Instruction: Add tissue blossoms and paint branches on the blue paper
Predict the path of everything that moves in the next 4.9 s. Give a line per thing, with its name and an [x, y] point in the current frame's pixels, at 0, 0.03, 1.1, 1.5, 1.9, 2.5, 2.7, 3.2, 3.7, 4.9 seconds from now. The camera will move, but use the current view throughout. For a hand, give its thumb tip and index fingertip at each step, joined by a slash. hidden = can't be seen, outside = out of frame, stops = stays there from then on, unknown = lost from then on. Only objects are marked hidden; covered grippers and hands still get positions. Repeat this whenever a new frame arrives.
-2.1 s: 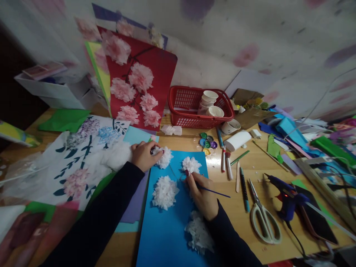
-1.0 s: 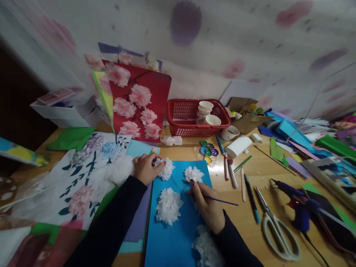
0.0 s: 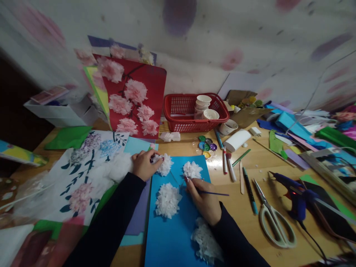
thin blue paintbrush: [205, 192] [204, 191] [207, 192] [208, 192] [202, 199] [253, 186] [231, 190] [250, 197] [246, 194] [246, 194]
black and teal brush pen: [250, 190] [250, 190] [250, 190] [250, 190] [250, 190] [250, 190] [250, 190] [250, 190] [250, 190] [237, 261]
left hand: [160, 159]/[159, 156] [160, 159]/[159, 156] [160, 159]/[159, 157] [160, 159]/[159, 156] [161, 159]/[159, 156] [159, 158]/[158, 154] [158, 157]/[156, 152] [155, 151]/[156, 152] [153, 151]/[156, 152] outside
right hand: [188, 179]/[189, 195] [187, 179]/[189, 196] [188, 179]/[187, 192] [188, 180]/[188, 195] [184, 190]/[188, 207] [234, 167]/[224, 167] [226, 184]/[220, 179] [260, 196]/[247, 183] [269, 193]/[268, 197] outside

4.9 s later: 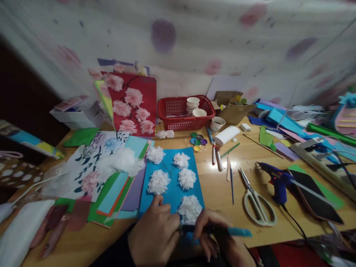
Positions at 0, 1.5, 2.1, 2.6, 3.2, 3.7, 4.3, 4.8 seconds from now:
black and teal brush pen: [216, 231] [281, 203] [201, 161] [195, 165] [225, 186] [226, 192] [250, 209] [254, 175]
left hand: [180, 229]/[176, 237] [126, 179]/[126, 193] [147, 141]/[145, 141] [150, 144]/[147, 144] [152, 139]/[154, 143] [192, 168]/[193, 169] [221, 198]/[211, 204] [182, 163]/[187, 166]
right hand: [225, 230]/[197, 239] [244, 172]/[244, 173] [173, 155]/[182, 162] [169, 157]/[178, 164] [218, 171]/[214, 177] [229, 175]/[224, 188] [254, 184]/[241, 201] [244, 176]/[245, 171]

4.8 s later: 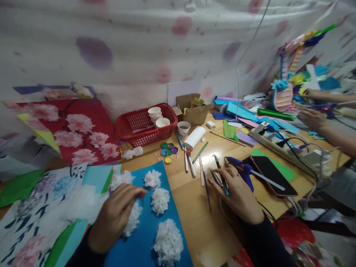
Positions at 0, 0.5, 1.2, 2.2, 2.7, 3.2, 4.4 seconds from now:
thin blue paintbrush: [207, 190] [206, 181] [201, 179] [176, 148] [175, 148] [177, 177] [155, 226]
left hand: [139, 194]/[147, 194] [98, 199]/[97, 201] [108, 179]/[112, 177] [111, 178]/[118, 177] stops
right hand: [211, 181]/[212, 174] [208, 185]/[210, 186] [200, 182]/[198, 170] [169, 144]/[173, 146] [171, 146]/[174, 146] [169, 173]/[168, 165] [140, 212]/[143, 231]

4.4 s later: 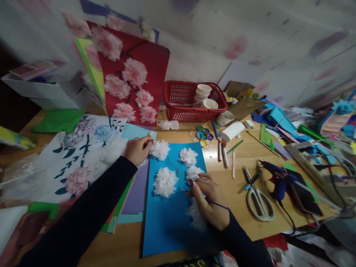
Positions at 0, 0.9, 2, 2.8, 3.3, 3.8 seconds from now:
thin blue paintbrush: [207, 199] [204, 185] [205, 180] [205, 186] [203, 184] [205, 177]
right hand: [192, 182]/[190, 199] [191, 167]/[188, 189] [193, 165]/[188, 183] [191, 172]/[188, 190] [191, 170]/[187, 186] [189, 168]/[190, 179]

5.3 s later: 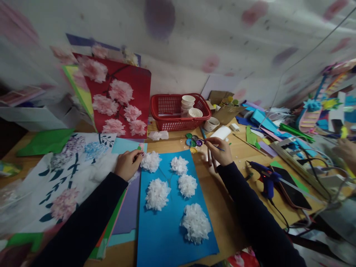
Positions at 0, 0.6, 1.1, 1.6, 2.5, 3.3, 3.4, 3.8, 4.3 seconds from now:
thin blue paintbrush: [210, 144] [221, 207] [192, 181] [187, 194] [187, 185] [190, 178] [187, 181] [192, 191] [190, 195]
right hand: [206, 141]/[204, 142] [202, 191]/[200, 202] [174, 174]/[175, 187] [171, 189]/[176, 207] [171, 180]/[174, 196] [176, 171]/[176, 186] [173, 174]/[175, 188] [175, 187]/[175, 202] [174, 189]/[176, 205]

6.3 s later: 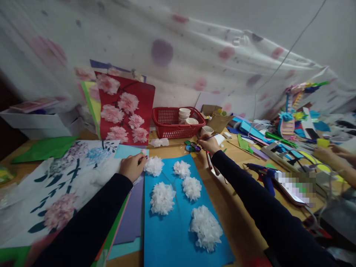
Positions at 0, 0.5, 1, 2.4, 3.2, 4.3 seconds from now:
thin blue paintbrush: [204, 142] [204, 143] hidden [223, 160] [212, 214] [205, 210]

